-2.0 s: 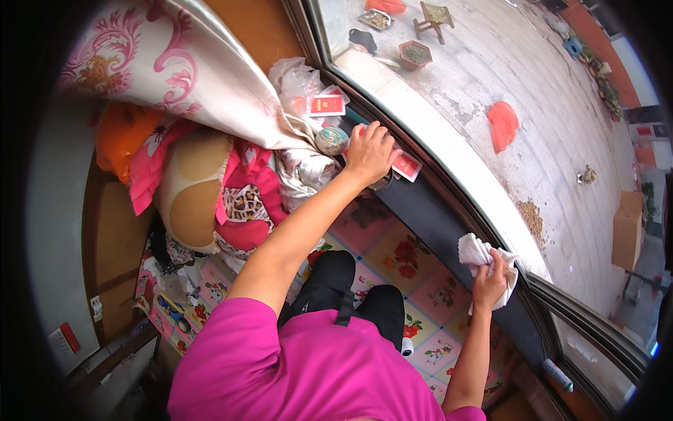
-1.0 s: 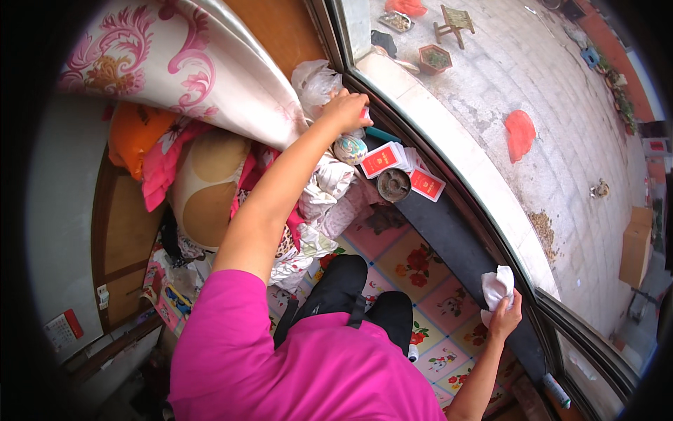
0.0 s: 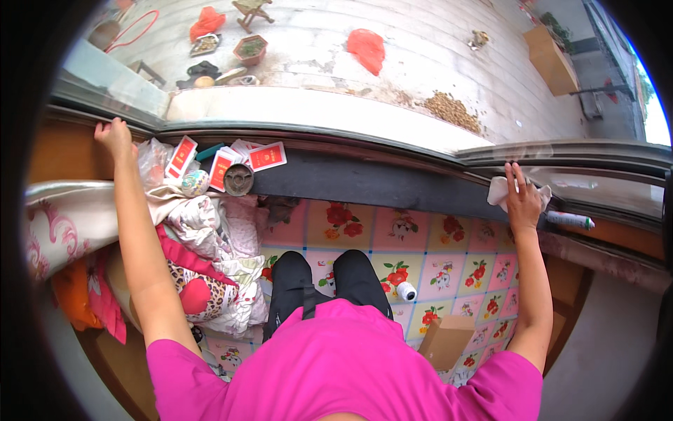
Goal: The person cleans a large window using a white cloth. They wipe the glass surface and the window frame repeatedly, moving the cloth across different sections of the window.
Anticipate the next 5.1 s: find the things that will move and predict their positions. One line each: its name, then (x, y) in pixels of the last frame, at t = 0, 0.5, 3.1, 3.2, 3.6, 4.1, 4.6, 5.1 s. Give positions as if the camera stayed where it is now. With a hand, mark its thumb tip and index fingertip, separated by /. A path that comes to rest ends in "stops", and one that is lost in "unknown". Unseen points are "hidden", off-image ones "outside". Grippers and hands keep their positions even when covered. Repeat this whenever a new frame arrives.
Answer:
white cloth: (507, 193) (504, 181) (515, 181) (513, 181) (530, 191) (531, 197) (542, 204) (501, 206)
metal-framed sliding window pane: (336, 53) (336, 53) (352, 13) (351, 16) (413, 27) (420, 39) (473, 46) (532, 103)
left hand: (120, 117)/(105, 118) (94, 111)/(81, 118) unknown
right hand: (523, 192)/(511, 165) (522, 182)/(531, 177) (554, 172)/(551, 172) (553, 171)/(550, 171) (568, 183)/(566, 183) (569, 188)/(568, 192) (573, 196)/(577, 197) (530, 216)/(520, 201)

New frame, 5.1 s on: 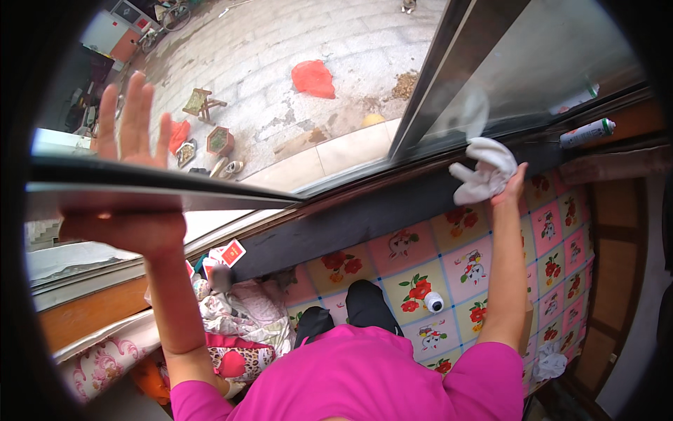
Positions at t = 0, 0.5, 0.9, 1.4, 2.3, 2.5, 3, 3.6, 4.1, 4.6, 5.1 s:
white cloth: (484, 171) (425, 204) (422, 201) (417, 200) (497, 141) (541, 107) (496, 125) (482, 101) (483, 104) (420, 115) (357, 138)
metal-framed sliding window pane: (326, 79) (328, 344) (585, 102) (633, 102) (569, 83) (618, 70) stops
metal-framed sliding window pane: (531, 68) (531, 68) hidden hidden hidden hidden hidden hidden (588, 24) outside (486, 25)
left hand: (70, 232)/(106, 96) (82, 143)/outside outside outside (502, 2)/(512, 3) outside (473, 20)/outside (427, 9)/outside (520, 68)/outside (395, 27)/(348, 7) (288, 57)/(278, 60)
right hand: (524, 163)/(503, 151) (438, 196)/(441, 202) (432, 194)/(437, 201) (427, 195)/(433, 202) unknown

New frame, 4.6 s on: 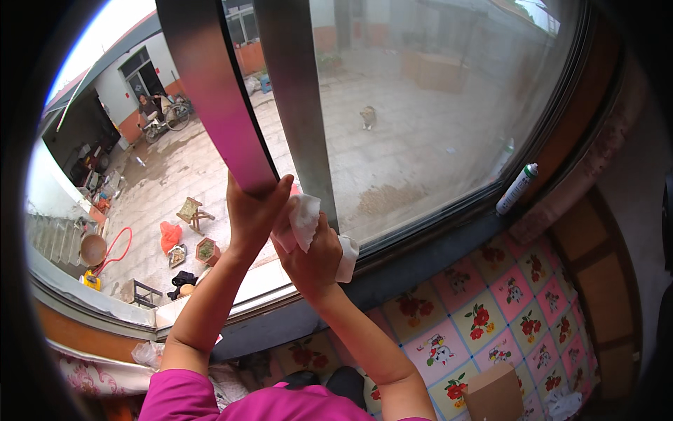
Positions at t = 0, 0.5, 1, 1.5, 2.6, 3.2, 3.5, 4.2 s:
white cloth: (308, 226) (278, 243) (229, 292) (341, 301) (504, 198) (509, 182) (483, 191) (365, 226)
metal-framed sliding window pane: (436, 111) (436, 111) (436, 111) (436, 111) (436, 111) (436, 111) (436, 111) (430, 139)
metal-framed sliding window pane: (384, 116) (364, 150) (297, 154) (272, 183) (270, 204) (237, 201) (223, 217) (229, 205)
left hand: (286, 182)/(264, 175) (243, 200)/(239, 201) (145, 241)/(142, 241) (155, 244)/(154, 250) (118, 271)/(124, 264) (114, 278)/(111, 273) (105, 284)/(85, 292) (79, 310)/(66, 302)
right hand: (278, 229)/(305, 206) (246, 247)/(269, 224) (213, 303)/(216, 272) (325, 294)/(329, 291) (510, 168)/(517, 161) (512, 146)/(511, 149) (488, 153)/(496, 148) (359, 210)/(384, 191)

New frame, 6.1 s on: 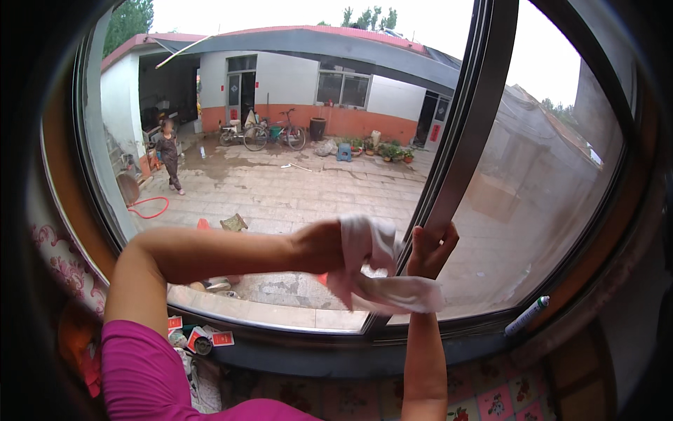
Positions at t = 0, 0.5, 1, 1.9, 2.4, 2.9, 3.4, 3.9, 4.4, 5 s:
white cloth: (376, 268) (347, 327) (334, 350) (340, 338) (343, 331) (359, 301) (369, 294) (375, 259) outside outside
metal-framed sliding window pane: (531, 189) (561, 152) stops
right hand: (418, 229)/(445, 221) (477, 247)/(441, 216) (406, 325)/(401, 314) unknown

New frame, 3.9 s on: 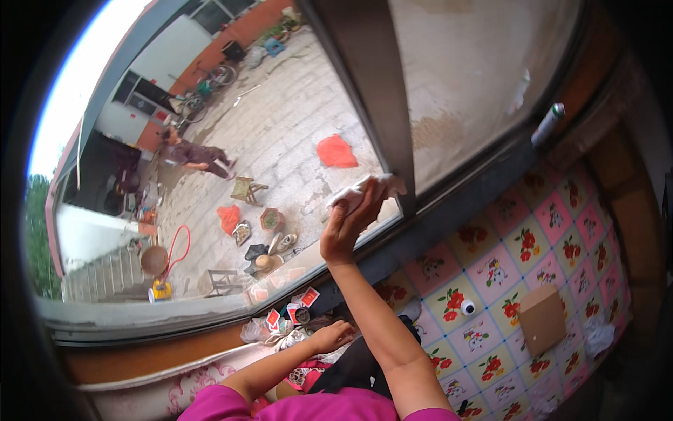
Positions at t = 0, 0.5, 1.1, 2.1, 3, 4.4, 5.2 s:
white cloth: (363, 192) hidden hidden hidden hidden (297, 310) (108, 32)
left hand: (350, 337)/(351, 328) (283, 359)/(281, 354) (289, 385)/(286, 381) unknown

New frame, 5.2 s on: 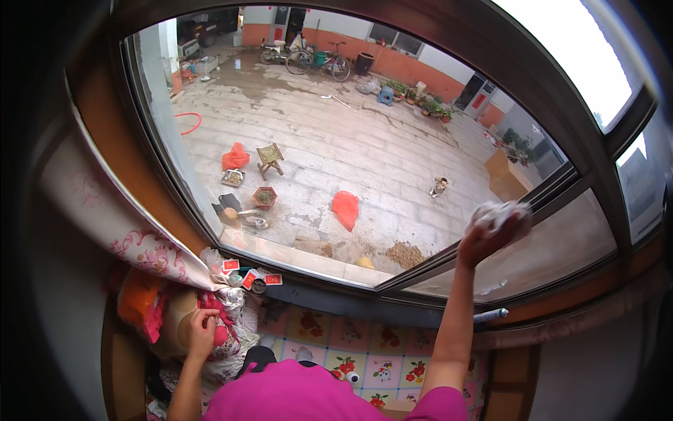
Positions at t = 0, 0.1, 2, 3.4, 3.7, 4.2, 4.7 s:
white cloth: (498, 218) (531, 184) (260, 204) (188, 164) (141, 58) (210, 222) (256, 251)
left hand: (213, 316)/(216, 313) (218, 321)/(222, 318) (171, 354)/(171, 351) (173, 343)/(173, 340) (173, 349)/(173, 344) (206, 388)/(205, 383) (234, 394)/(233, 390)
right hand: (486, 209)/(521, 207) (512, 169)/(544, 166) (256, 208)/(249, 195) (189, 169)/(179, 166) (145, 64)/(133, 50) (206, 225)/(200, 220) (259, 258)/(250, 253)

